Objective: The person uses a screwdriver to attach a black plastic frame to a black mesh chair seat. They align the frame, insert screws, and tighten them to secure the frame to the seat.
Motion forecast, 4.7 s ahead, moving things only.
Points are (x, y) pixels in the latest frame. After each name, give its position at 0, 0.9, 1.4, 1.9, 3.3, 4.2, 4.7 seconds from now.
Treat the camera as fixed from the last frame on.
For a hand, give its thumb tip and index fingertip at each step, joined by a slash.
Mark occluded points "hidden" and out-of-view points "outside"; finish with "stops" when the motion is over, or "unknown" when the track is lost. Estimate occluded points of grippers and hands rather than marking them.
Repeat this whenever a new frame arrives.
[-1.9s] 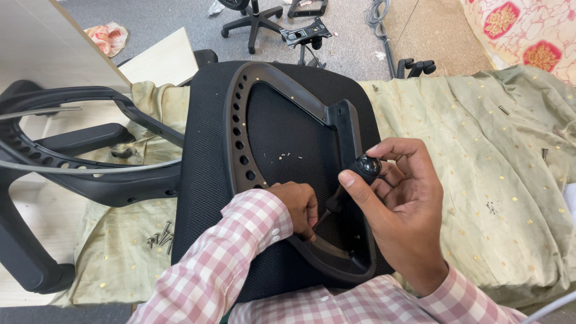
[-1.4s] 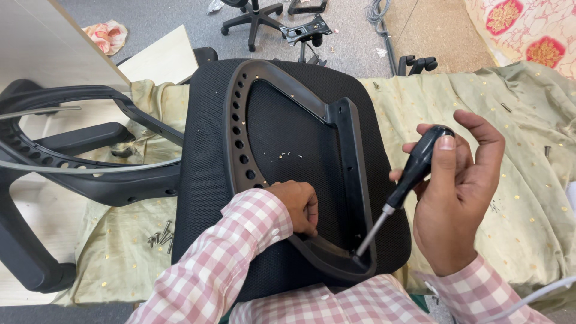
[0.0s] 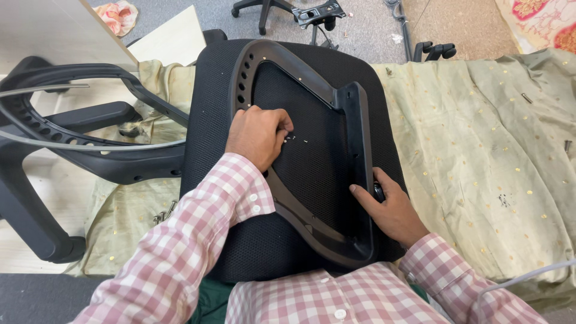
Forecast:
black plastic armrest frame with holes: (241, 108) (241, 117) (243, 119) (243, 138) (249, 145) stops
left hand: (287, 131)/(288, 131) (299, 129)/(302, 123) (325, 127)/(318, 117) (287, 132)/(287, 131) (288, 137)/(287, 138) stops

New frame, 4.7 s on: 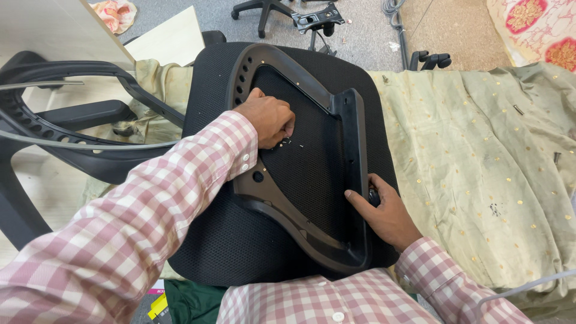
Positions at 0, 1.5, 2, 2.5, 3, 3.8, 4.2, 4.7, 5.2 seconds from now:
black-handled screwdriver: (373, 196) (395, 216) (407, 120) (328, 131) (333, 131) (320, 134) (297, 128) (295, 136) (297, 132)
left hand: (283, 135)/(284, 137) (251, 174)/(212, 148) (256, 165)/(250, 156) (262, 172)/(243, 157) (260, 171)/(243, 157) (261, 172)/(244, 157) (259, 173)/(244, 158) stops
right hand: (348, 193)/(352, 187) (366, 176)/(373, 169) (448, 97)/(457, 79) (337, 114)/(359, 88) (347, 115)/(368, 93) (320, 117)/(342, 93) (302, 119)/(329, 90) (318, 115)/(328, 101) (324, 111)/(335, 91)

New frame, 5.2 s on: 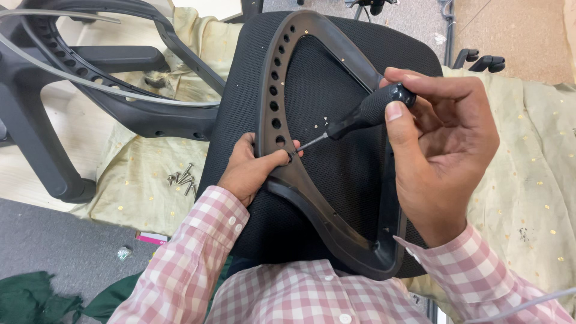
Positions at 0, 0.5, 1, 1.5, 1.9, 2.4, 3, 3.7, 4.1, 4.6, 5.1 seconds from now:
black-handled screwdriver: (356, 121) (350, 129) (342, 115) (345, 114) (342, 122) (343, 129) (346, 136) (364, 105) (355, 111) (360, 109) (363, 107)
right hand: (392, 102)/(412, 81) (376, 104)/(407, 105) (383, 96)/(381, 78) (369, 104)/(389, 75) (355, 94)/(388, 86) (360, 98)/(386, 91) (362, 93)/(365, 87) (351, 122)/(363, 90) (350, 128)/(334, 96) (363, 123)/(351, 89) (350, 99)/(373, 82)

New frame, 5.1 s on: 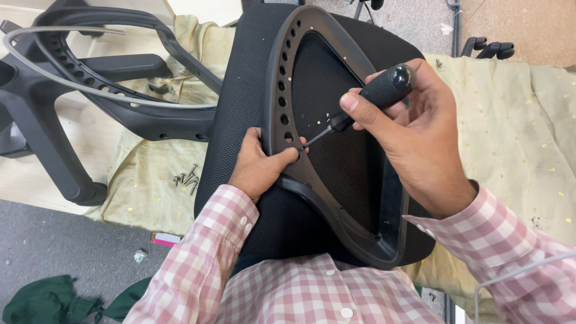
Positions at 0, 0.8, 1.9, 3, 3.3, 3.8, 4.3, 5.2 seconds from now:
black-handled screwdriver: (362, 106) (412, 137) (323, 140) (325, 141) (324, 141) (356, 116) (357, 97) (349, 101)
right hand: (349, 98)/(371, 81) (395, 102)/(393, 82) (304, 150)/(310, 153) (302, 151)/(306, 155) (305, 149)/(314, 154) (331, 126)/(335, 124) (342, 117)/(344, 113) (335, 120)/(339, 120)

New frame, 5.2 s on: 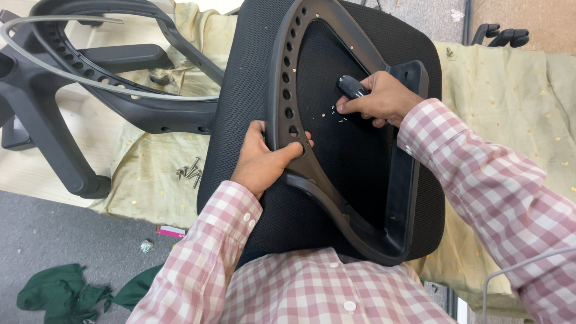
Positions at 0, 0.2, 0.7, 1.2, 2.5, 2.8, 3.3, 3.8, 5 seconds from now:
black-handled screwdriver: (355, 90) (357, 91) (355, 91) (350, 93) (355, 91) (355, 93) (355, 95) (356, 88) (331, 99)
right hand: (340, 110)/(344, 110) (344, 110)/(348, 111) (340, 111)/(349, 114) (339, 112)/(348, 115) (339, 109)/(349, 112) (340, 110)/(347, 112) (343, 113)/(360, 110) (343, 103)/(351, 104) (325, 112)/(329, 101)

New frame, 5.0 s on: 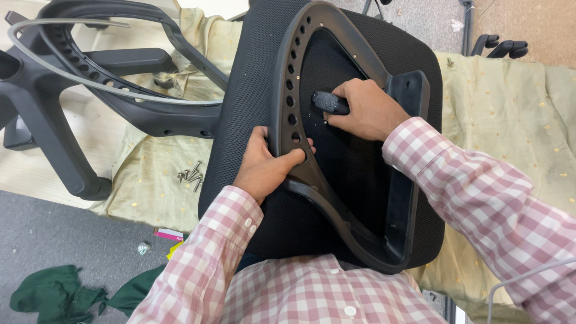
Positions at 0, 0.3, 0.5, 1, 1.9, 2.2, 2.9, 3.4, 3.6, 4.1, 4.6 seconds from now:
black-handled screwdriver: (335, 104) (332, 103) (332, 102) (329, 104) (354, 80) (382, 108) (355, 26) (354, 25) (354, 25) (344, 28) (339, 30)
right hand: (328, 117)/(333, 106) (327, 118)/(332, 100) (328, 116)/(332, 102) (328, 119)/(332, 105) (331, 96)/(341, 101) (359, 75)/(346, 80) outside outside outside (348, 5)/outside (347, 2)/(357, 6)

